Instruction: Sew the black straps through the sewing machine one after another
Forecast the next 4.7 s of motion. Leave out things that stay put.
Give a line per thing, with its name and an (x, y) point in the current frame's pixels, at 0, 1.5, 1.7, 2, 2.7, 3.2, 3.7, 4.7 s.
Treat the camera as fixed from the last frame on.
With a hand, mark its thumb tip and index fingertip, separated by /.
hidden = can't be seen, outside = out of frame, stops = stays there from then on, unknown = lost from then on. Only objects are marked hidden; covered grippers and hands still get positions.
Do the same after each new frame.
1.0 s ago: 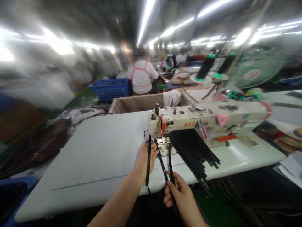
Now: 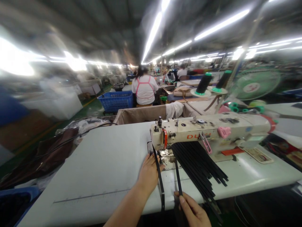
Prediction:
black strap: hidden (150, 152) (150, 153) (151, 154) (153, 162) (155, 174) stops
black strap: (179, 181) (164, 174) (164, 174) (164, 173) (164, 174) (164, 177) (161, 165) (149, 141)
left hand: (162, 164)/(162, 157) (155, 147)/(155, 141) unknown
right hand: (178, 195)/(174, 192) (170, 192)/(166, 180) (170, 192)/(166, 181) (170, 191)/(167, 181) (170, 192)/(167, 181) (182, 176)/(183, 166) (187, 167)/(189, 158) (188, 167)/(189, 159)

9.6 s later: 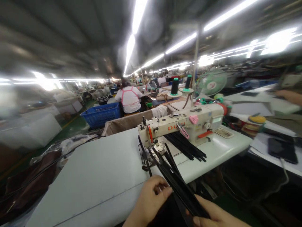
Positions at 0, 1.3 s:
left hand: (170, 188)/(169, 187) (138, 154)/(134, 147)

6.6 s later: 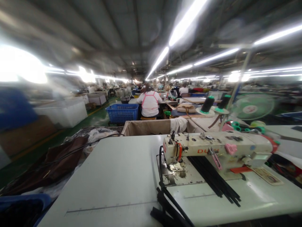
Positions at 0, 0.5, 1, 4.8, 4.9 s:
bundle of black straps: hidden hidden (206, 216) (197, 204) (198, 204)

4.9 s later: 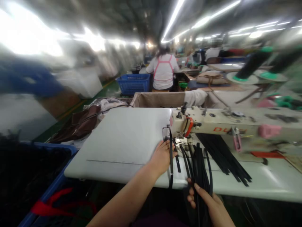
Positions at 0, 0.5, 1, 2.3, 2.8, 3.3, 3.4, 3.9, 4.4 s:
bundle of black straps: (200, 177) (204, 182) (200, 183) (196, 179) (195, 178) (196, 179) (196, 179) (206, 183) (207, 184)
black strap: (177, 161) (170, 123) (159, 125) hidden hidden hidden (166, 157) (177, 167) (177, 167)
black strap: hidden (186, 167) (184, 170) (180, 163) (179, 163) (180, 163) (180, 163) (177, 163) (176, 154)
right hand: (192, 182)/(188, 181) (192, 186)/(193, 185) (189, 192)/(193, 193) (183, 184)/(189, 190) (182, 182)/(188, 188) (183, 182)/(188, 188) (185, 181)/(189, 188) (198, 188)/(199, 199) (196, 190)/(195, 187)

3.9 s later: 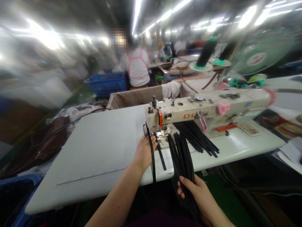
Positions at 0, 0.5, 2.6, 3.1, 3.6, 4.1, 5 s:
bundle of black straps: (184, 165) (186, 166) (176, 162) (176, 162) (176, 162) (177, 162) (180, 169)
black strap: (160, 155) (158, 146) (148, 134) (148, 134) (148, 136) (147, 137) (154, 151)
black strap: hidden (172, 161) (161, 153) (161, 153) (161, 154) (162, 156) (159, 150)
left hand: (155, 142)/(157, 139) (155, 142)/(158, 139) (153, 127)/(153, 125) (152, 127)/(154, 125) (152, 127)/(153, 127) (150, 128)/(152, 126) (155, 143)/(158, 139)
right hand: (177, 173)/(181, 181) (176, 175)/(177, 172) (165, 168)/(170, 170) (165, 168)/(169, 169) (165, 167)/(169, 169) (166, 168)/(170, 170) (175, 179)/(176, 181)

